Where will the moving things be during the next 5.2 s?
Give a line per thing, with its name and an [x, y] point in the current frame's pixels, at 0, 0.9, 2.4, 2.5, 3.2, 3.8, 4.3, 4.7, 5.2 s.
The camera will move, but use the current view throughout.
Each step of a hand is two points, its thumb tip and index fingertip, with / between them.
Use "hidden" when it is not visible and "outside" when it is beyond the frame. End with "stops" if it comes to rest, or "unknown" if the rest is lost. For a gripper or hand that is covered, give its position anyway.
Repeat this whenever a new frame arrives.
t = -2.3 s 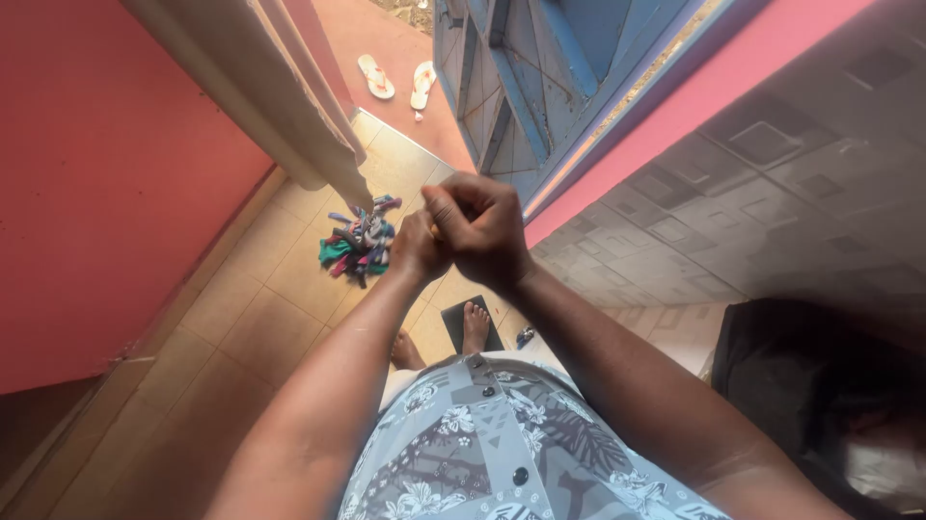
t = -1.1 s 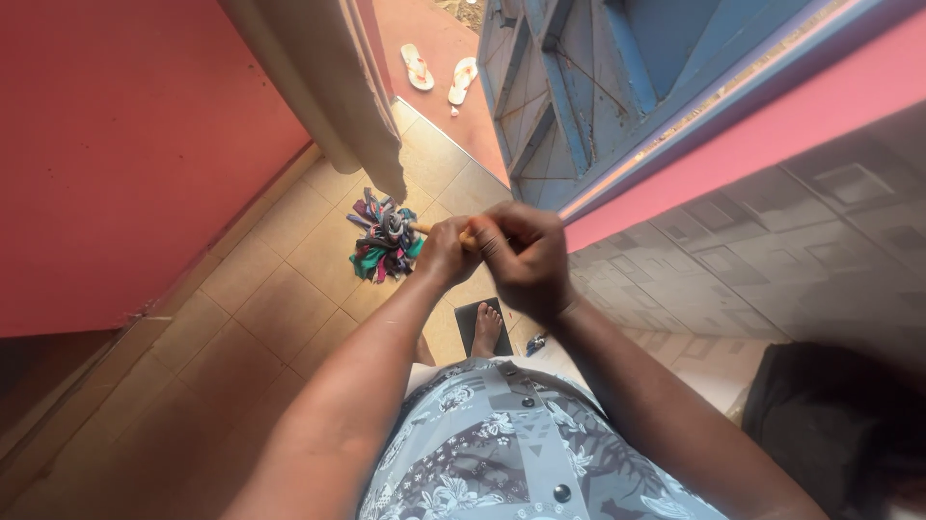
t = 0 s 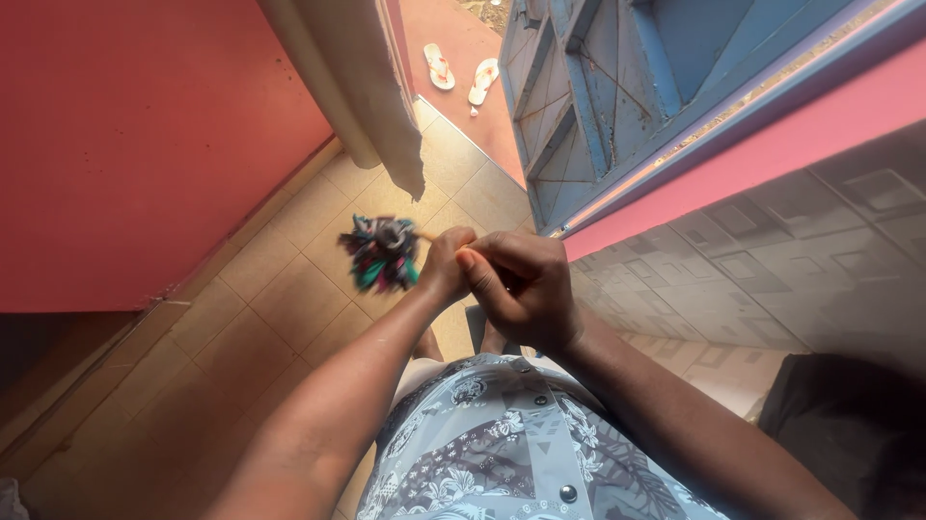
rag mop with wooden handle: [405, 243] [399, 275] [437, 246] [413, 260] [367, 298] [404, 242] [377, 292] [369, 288] [354, 189]
left hand: [490, 255]/[470, 254] [474, 252]/[471, 260] [507, 231]/[506, 239] [481, 240]/[481, 243] [453, 267]/[447, 273] [489, 221]/[480, 229] [462, 265]/[458, 269] [447, 251]/[440, 258] [434, 214]/[414, 221]
right hand: [463, 259]/[468, 259] [495, 189]/[490, 205] [527, 148]/[518, 174] [512, 160]/[502, 185] [474, 208]/[468, 227] [497, 156]/[495, 180] [492, 187]/[488, 211] [464, 179]/[460, 192] [411, 233]/[420, 241]

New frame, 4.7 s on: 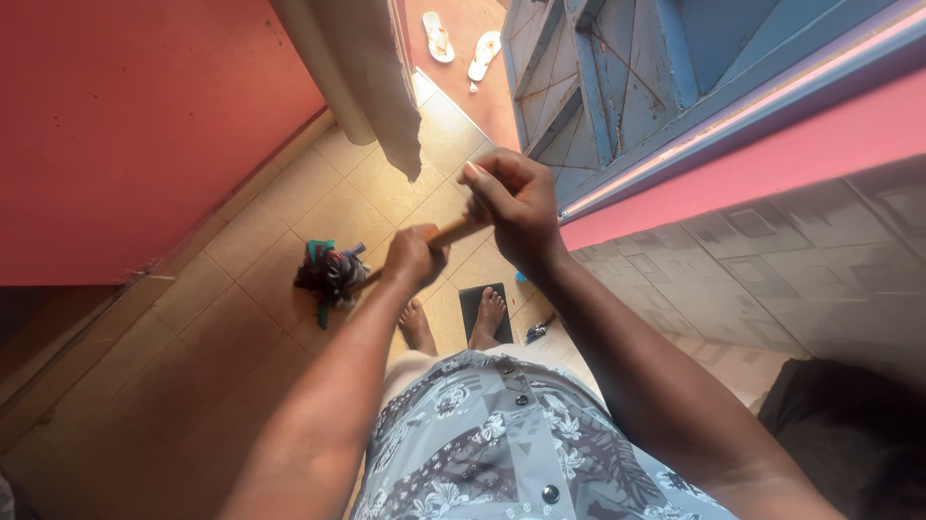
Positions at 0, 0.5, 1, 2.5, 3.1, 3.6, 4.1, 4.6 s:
rag mop with wooden handle: [365, 279] [350, 173] [370, 239] [397, 281] [367, 307] [426, 221] [483, 222] [405, 273]
left hand: [445, 239]/[437, 246] [433, 201]/[412, 207] [460, 232]/[452, 237] [492, 242]/[492, 248] [455, 280]/[446, 287] [511, 237]/[505, 232] [548, 252]/[542, 244] [485, 264]/[481, 263]
right hand: [471, 171]/[466, 184] [413, 227]/[421, 234] [471, 170]/[469, 197] [518, 153]/[509, 182] [488, 218]/[481, 237] [513, 235]/[511, 242] [524, 196]/[525, 215] [565, 180]/[552, 205]

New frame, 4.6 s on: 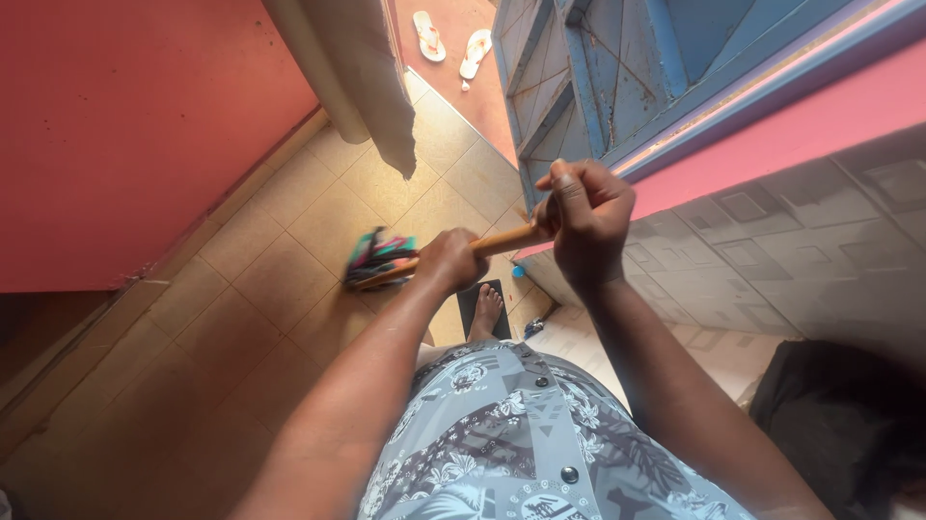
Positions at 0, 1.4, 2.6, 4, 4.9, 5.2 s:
rag mop with wooden handle: [404, 266] [450, 252] [490, 168] [503, 135] outside outside
beige curtain: [347, 75] [347, 75] [347, 75] [347, 75] [347, 75] outside
left hand: [482, 257]/[477, 256] [532, 242]/[524, 251] [561, 195]/[552, 194] [577, 152]/[565, 152] [485, 77]/[474, 62] [414, 34]/[413, 19]
right hand: [559, 167]/[546, 192] [552, 150]/[543, 172] [650, 94]/[626, 115] [647, 22]/[634, 41] outside outside

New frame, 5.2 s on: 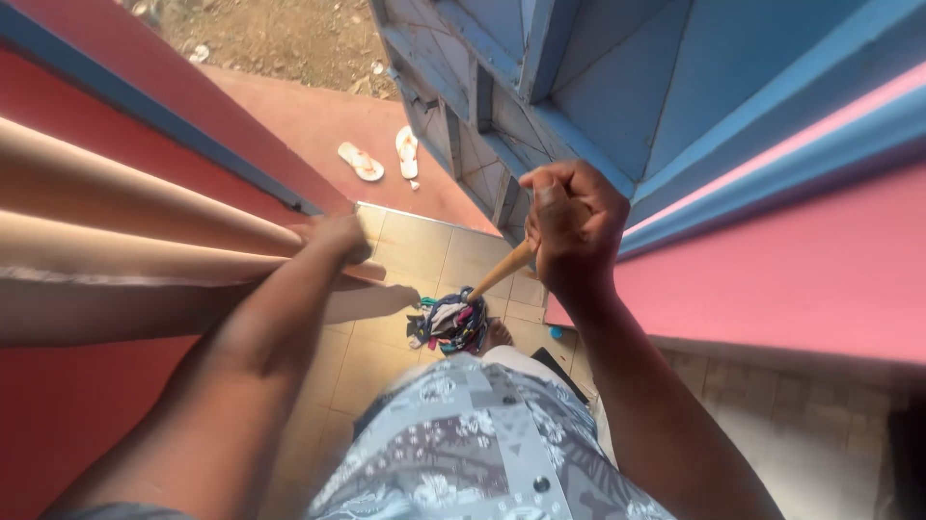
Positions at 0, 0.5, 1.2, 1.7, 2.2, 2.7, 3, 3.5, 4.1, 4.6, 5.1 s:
rag mop with wooden handle: [480, 289] [491, 183] [423, 186] [375, 279] [297, 315] [383, 382] [409, 446] [407, 388] [423, 400] [445, 436] [463, 448]
beige curtain: [137, 253] [197, 261] hidden hidden hidden hidden hidden hidden hidden hidden hidden
left hand: [370, 260]/[361, 241] [371, 265]/[361, 258] [385, 137]/[364, 140] [406, 219]/[432, 209] [285, 281]/[299, 255] [360, 191]/[366, 215] [416, 305]/[416, 315] [464, 202]/[450, 215] [446, 247]/[437, 251] [482, 273]/[465, 292] [469, 303]/[469, 321]
right hand: [542, 175]/[529, 190] [553, 67]/[540, 89] [456, 100]/[460, 107] [404, 220]/[407, 212] [359, 240]/[370, 241] [384, 298]/[388, 302] [399, 370]/[409, 376] [431, 291]/[443, 300] [438, 326]/[454, 334] [467, 337]/[471, 351] [467, 358]/[466, 373]

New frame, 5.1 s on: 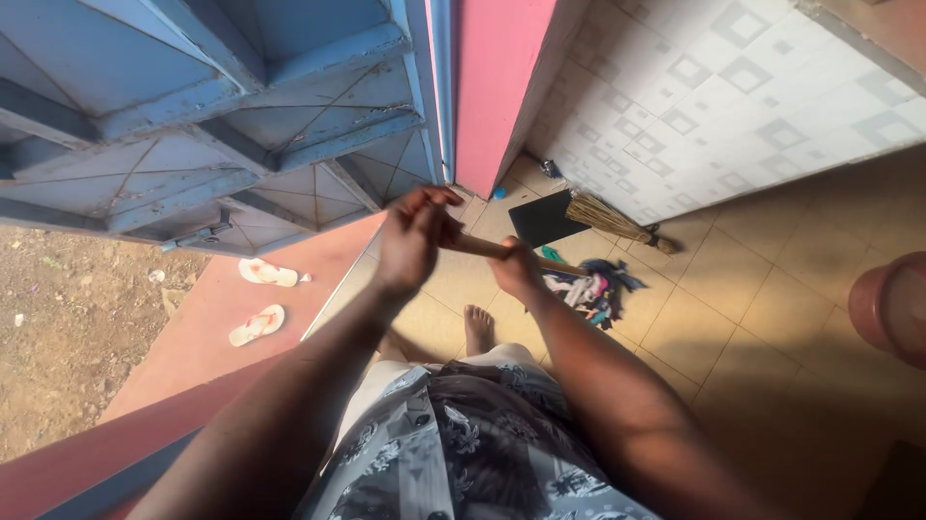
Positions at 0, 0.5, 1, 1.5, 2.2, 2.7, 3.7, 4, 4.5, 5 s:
rag mop with wooden handle: [561, 269] [558, 267] [576, 283] [601, 297] [633, 295] [644, 308] [670, 309] [652, 315] [651, 301] [641, 317]
left hand: [437, 200]/[453, 206] [454, 145]/[473, 153] [478, 190]/[496, 194] [534, 177]/[557, 186] [584, 213]/[606, 227] [612, 194]/[634, 207] [626, 215]/[645, 222] [609, 213]/[625, 222] [596, 221]/[611, 235] [594, 178]/[607, 194]
right hand: [487, 254]/[500, 260] [482, 232]/[494, 239] [505, 257]/[516, 261] [521, 250]/[531, 259] [546, 255]/[551, 260] [556, 253]/[564, 260] [586, 265]/[589, 267] [574, 268]/[577, 273] [570, 264]/[574, 271] [543, 259]/[553, 265]

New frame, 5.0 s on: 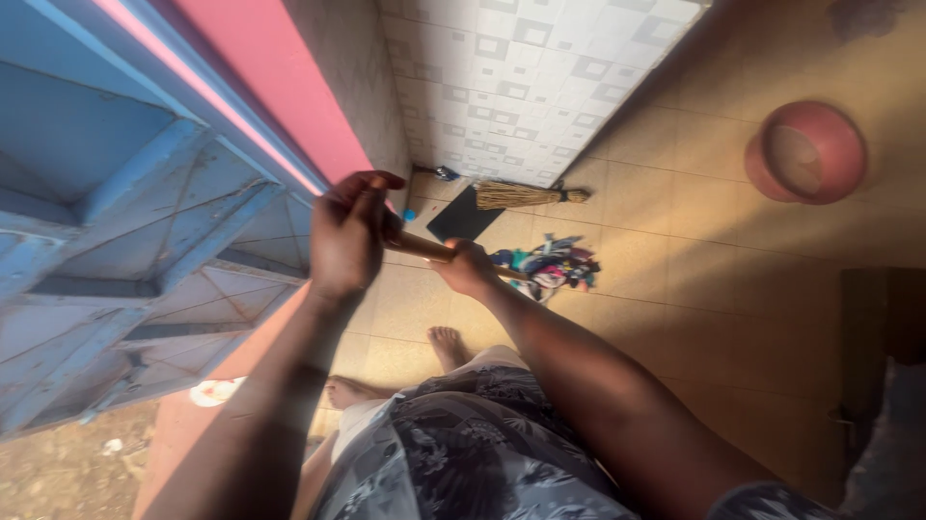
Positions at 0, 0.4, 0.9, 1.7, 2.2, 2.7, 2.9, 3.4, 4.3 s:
rag mop with wooden handle: [518, 274] [520, 226] [507, 266] [502, 269] [501, 232] [513, 270] [524, 272] [549, 312] [556, 229]
left hand: [380, 177]/[402, 186] [431, 207]/[446, 212] [376, 176]/[394, 182] [371, 175]/[389, 182] [402, 218]/[419, 218] [388, 221]/[404, 224] [405, 212]/[420, 220] [436, 207]/[452, 212] [474, 204]/[487, 206]
right hand: [430, 259]/[443, 259] [455, 240]/[469, 244] [440, 249]/[450, 254] [439, 255]/[446, 255] [446, 243]/[458, 245] [453, 265]/[460, 266] [457, 270]/[466, 270] [500, 297]/[506, 295] [488, 232]/[508, 242]

